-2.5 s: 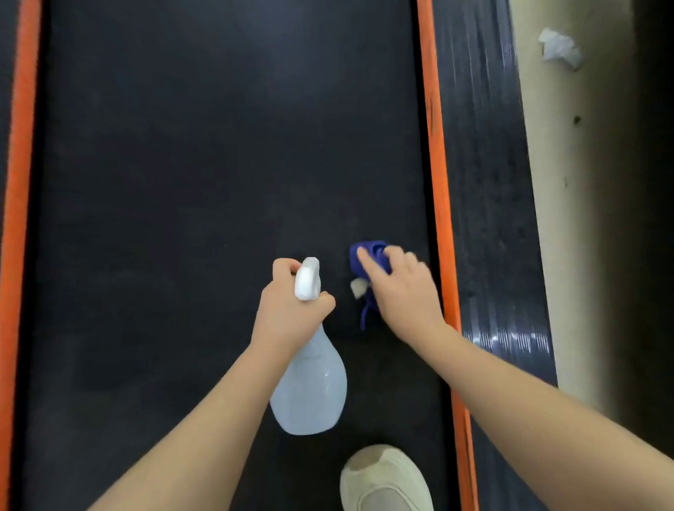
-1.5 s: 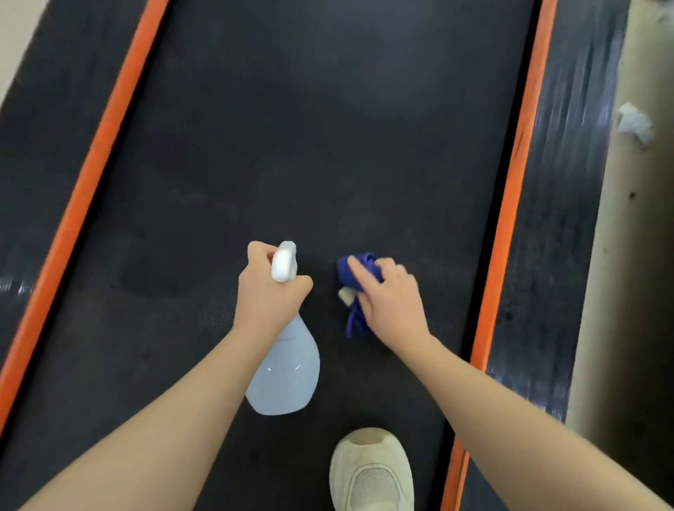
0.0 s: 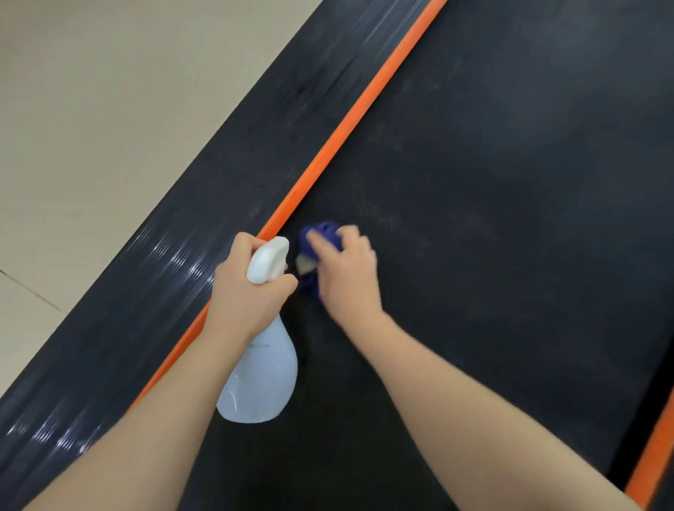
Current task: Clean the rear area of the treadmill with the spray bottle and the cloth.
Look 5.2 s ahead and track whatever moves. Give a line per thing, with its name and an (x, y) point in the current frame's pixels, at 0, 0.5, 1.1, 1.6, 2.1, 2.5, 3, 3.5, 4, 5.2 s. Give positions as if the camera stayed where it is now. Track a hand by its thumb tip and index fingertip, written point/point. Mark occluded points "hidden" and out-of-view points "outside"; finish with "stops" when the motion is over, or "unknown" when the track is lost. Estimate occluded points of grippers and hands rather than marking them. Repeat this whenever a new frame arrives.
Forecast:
translucent spray bottle with white nozzle: (261, 342) (190, 372) (124, 331) (117, 261) (54, 271) (24, 348) (127, 461) (264, 476) (241, 505) (184, 435)
dark blue cloth: (317, 249) (301, 266) (249, 239) (264, 131) (207, 254) (262, 215) (370, 383) (471, 430) (383, 347) (284, 308)
left hand: (293, 275)/(273, 254) (214, 293)/(199, 275) (147, 243)/(135, 205) (146, 181)/(157, 162) (68, 199)/(83, 170) (67, 285)/(92, 253) (200, 394)/(218, 358) (337, 436)/(343, 397) (299, 431)/(297, 417) (222, 353)/(221, 325)
right hand: (325, 267)/(314, 241) (299, 252)/(301, 221) (251, 244)/(246, 200) (277, 141)/(255, 112) (154, 298)/(122, 261) (272, 249)/(247, 206) (371, 393)/(355, 349) (484, 433)/(459, 391) (388, 346)/(380, 312) (297, 329)/(273, 299)

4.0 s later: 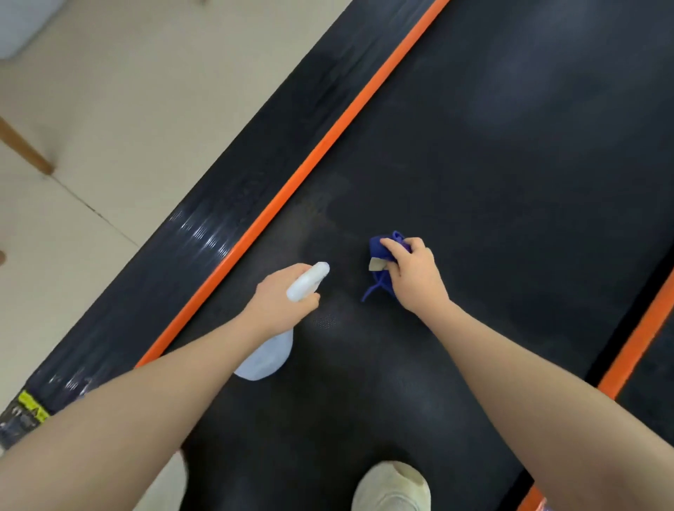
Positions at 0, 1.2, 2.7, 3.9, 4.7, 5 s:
translucent spray bottle with white nozzle: (276, 337) (239, 295) (215, 298) (238, 291) (232, 256) (233, 257)
dark blue cloth: (386, 260) (312, 234) (310, 267) (319, 238) (344, 183) (310, 232)
left hand: (318, 297)/(318, 288) (267, 242)/(267, 227) (230, 248)/(236, 227) (276, 239)/(277, 227) (254, 213)/(268, 200) (253, 217)/(265, 200)
right hand: (390, 257)/(386, 234) (321, 252)/(304, 227) (296, 276)/(296, 246) (318, 242)/(320, 220) (346, 176)/(348, 162) (308, 234)/(302, 214)

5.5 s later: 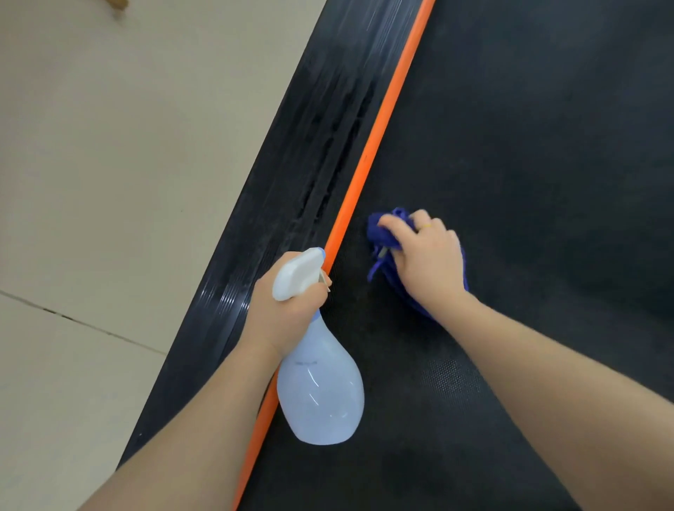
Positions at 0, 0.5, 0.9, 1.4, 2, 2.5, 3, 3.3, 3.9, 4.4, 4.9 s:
translucent spray bottle with white nozzle: (316, 356) (319, 356) (327, 366) (360, 393) (580, 472) (604, 480) (463, 365) (458, 356) (469, 365) (549, 388) (631, 380)
dark blue cloth: (395, 248) (394, 254) (380, 315) (430, 336) outside outside (538, 299) (525, 336) (590, 303) (631, 344) (655, 363)
left hand: (323, 288)/(331, 259) (324, 285)/(331, 262) (338, 292)/(337, 267) (381, 327)/(387, 304) (634, 394)/(603, 390) (632, 392)/(625, 409) (490, 294)/(463, 293) (487, 285)/(466, 285) (512, 299)/(483, 295) (600, 332)/(595, 318) outside
right hand: (396, 234)/(390, 216) (390, 248)/(385, 227) (376, 325)/(362, 299) (422, 362)/(405, 335) outside outside (527, 307)/(523, 278) (504, 356)/(500, 318) (577, 303)/(578, 277) (606, 350)/(619, 317) (624, 371)/(635, 337)

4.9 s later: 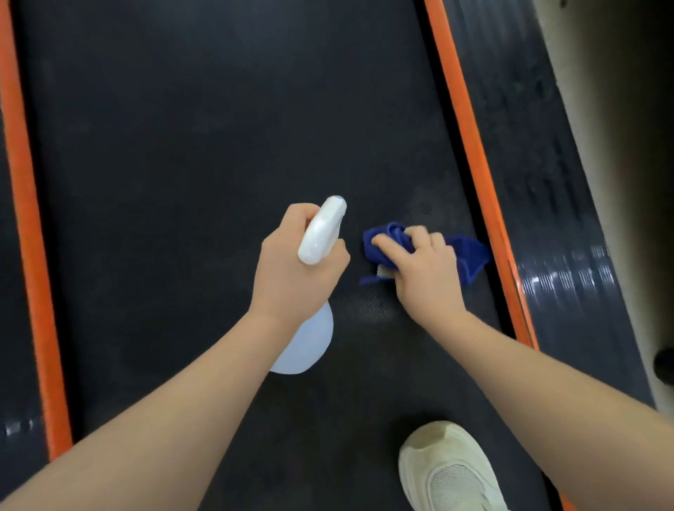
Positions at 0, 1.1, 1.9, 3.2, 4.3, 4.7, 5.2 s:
translucent spray bottle with white nozzle: (310, 314) (314, 316) (318, 314) (461, 204) (452, 275) (460, 312) (264, 447)
dark blue cloth: (411, 251) (447, 209) (428, 211) (532, 191) (537, 232) (518, 239) (349, 346)
left hand: (339, 241)/(330, 223) (351, 241)/(343, 221) (349, 241)/(342, 221) (496, 123)/(482, 118) (475, 199)/(462, 195) (484, 232)/(470, 227) (289, 355)/(267, 345)
right hand: (399, 270)/(383, 240) (443, 222)/(440, 198) (416, 212)/(418, 184) (533, 194)/(505, 175) (521, 251)/(511, 233) (493, 270)/(493, 236) (337, 352)/(322, 310)

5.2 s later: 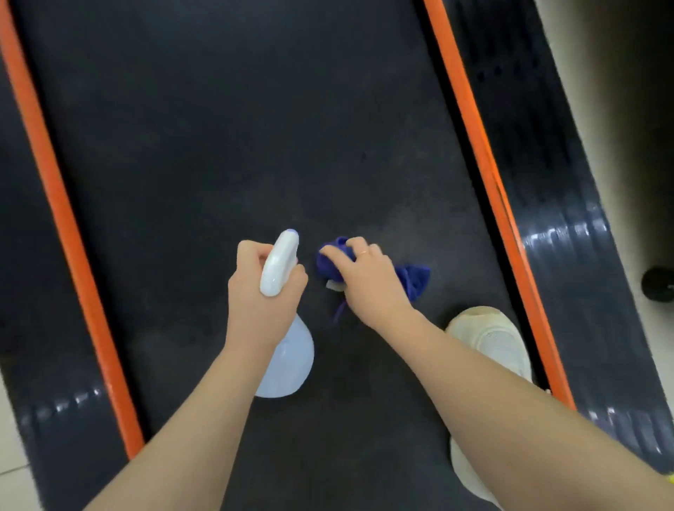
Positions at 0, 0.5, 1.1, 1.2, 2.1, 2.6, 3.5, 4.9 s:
translucent spray bottle with white nozzle: (285, 337) (198, 438) (214, 431) (226, 446) (306, 492) (157, 505) (155, 475) (158, 482)
dark blue cloth: (353, 269) (315, 320) (320, 326) (332, 321) (411, 353) (228, 376) (160, 336) (194, 365)
left hand: (299, 263)/(279, 254) (207, 367)/(187, 354) (217, 376)/(219, 338) (234, 387)/(235, 354) (286, 412)/(283, 422) (139, 454)/(136, 438) (113, 445)/(115, 421) (106, 465)/(118, 414)
right hand: (342, 275)/(325, 238) (313, 335)/(299, 295) (312, 321)/(304, 295) (329, 317)/(320, 293) (403, 347)/(396, 317) (230, 379)/(210, 348) (153, 347)/(131, 333) (204, 375)/(174, 373)

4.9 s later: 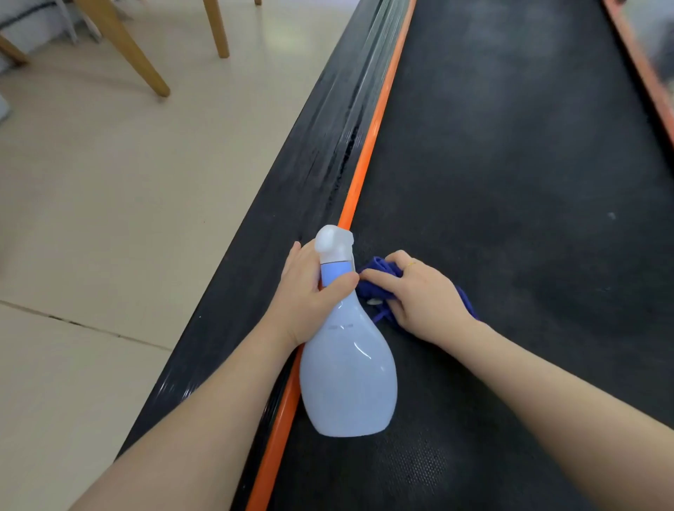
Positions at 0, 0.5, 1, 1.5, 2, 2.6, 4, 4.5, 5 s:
translucent spray bottle with white nozzle: (347, 342) (345, 343) (348, 345) (347, 345) (354, 347) (433, 398) (633, 369) (602, 368) (526, 380)
dark blue cloth: (392, 284) (418, 268) (457, 261) (393, 305) (440, 320) (519, 321) (671, 324) (654, 319) (595, 300)
left hand: (355, 270)/(358, 254) (356, 270)/(357, 261) (359, 272)/(361, 268) (352, 276)/(347, 287) (383, 272)/(364, 280) (514, 337)/(479, 319) outside/(673, 300) (640, 303)/(638, 302) (571, 307)/(545, 302)
right hand: (390, 301)/(367, 281) (415, 278)/(403, 256) (454, 260)/(446, 238) (377, 322)/(359, 293) (440, 313)/(420, 287) (522, 297)/(501, 273) (673, 328)/(664, 304) (660, 320)/(634, 296) (589, 296)/(576, 273)

